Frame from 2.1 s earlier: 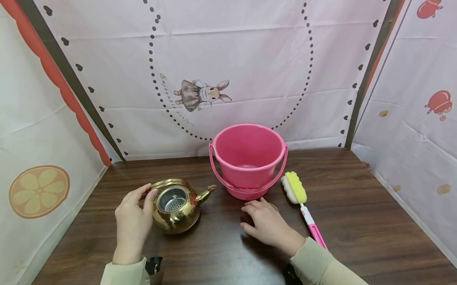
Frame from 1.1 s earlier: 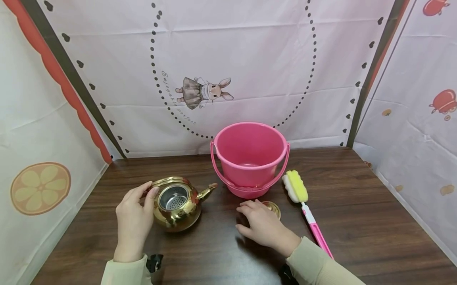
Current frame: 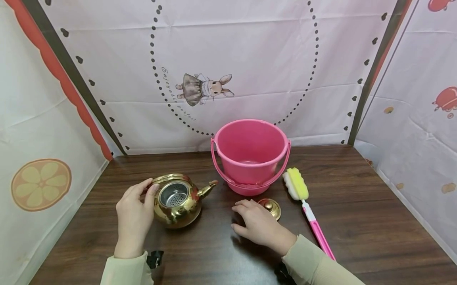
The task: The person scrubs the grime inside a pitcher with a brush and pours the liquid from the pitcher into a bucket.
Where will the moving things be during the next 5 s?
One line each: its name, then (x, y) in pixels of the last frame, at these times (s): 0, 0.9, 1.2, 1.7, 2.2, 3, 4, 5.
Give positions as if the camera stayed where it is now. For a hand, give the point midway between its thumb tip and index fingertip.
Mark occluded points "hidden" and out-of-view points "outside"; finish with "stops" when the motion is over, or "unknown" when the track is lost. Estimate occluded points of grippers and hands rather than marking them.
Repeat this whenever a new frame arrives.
right hand: (223, 216) (220, 216) (218, 217) (216, 218) (213, 220) (206, 221) (197, 222) (187, 221)

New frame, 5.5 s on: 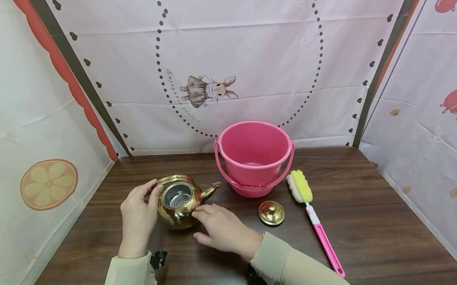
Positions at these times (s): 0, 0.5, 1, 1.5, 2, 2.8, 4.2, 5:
right hand: (186, 222) (180, 219) (175, 217) (172, 216) (170, 217) (168, 211) (166, 202) (167, 199)

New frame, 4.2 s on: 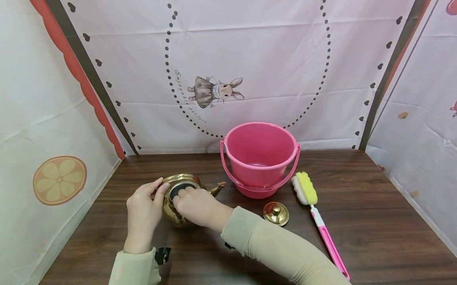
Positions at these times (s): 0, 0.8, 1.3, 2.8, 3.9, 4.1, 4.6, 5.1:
steel tea strainer: (182, 192) (182, 191) (181, 189) (184, 192) (199, 198) (201, 199) (204, 199) (207, 199)
right hand: (172, 200) (173, 198) (172, 195) (179, 199) (198, 204) (200, 205) (203, 206) (205, 206)

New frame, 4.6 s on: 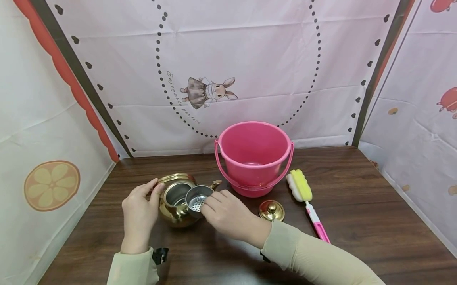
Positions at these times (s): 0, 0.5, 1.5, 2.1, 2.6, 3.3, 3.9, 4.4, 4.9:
steel tea strainer: (199, 199) (202, 200) (210, 201) (215, 203) (220, 204) (225, 206) (227, 207) (230, 208) (233, 209)
right hand: (198, 207) (201, 207) (207, 210) (212, 212) (217, 214) (220, 215) (222, 216) (224, 217) (227, 217)

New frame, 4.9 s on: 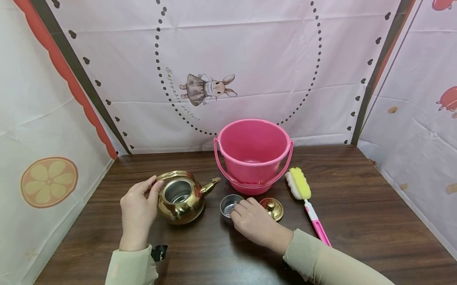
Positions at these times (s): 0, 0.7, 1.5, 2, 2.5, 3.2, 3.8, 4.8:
right hand: (226, 215) (227, 215) (228, 215) (228, 216) (226, 220) (224, 215) (235, 211) (251, 207)

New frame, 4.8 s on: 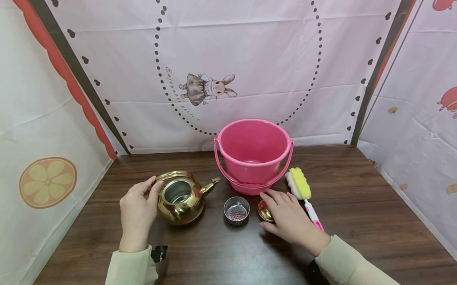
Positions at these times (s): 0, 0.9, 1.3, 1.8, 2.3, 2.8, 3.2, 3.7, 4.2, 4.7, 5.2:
sponge brush with pink handle: (311, 211) (311, 211) (311, 211) (311, 211) (311, 211) (311, 211) (311, 211) (310, 211) (313, 209) (317, 209) (316, 203)
right hand: (251, 207) (267, 203) (273, 203) (285, 202) (296, 204) (303, 217) (306, 225) (308, 229) (312, 224) (312, 218) (311, 212)

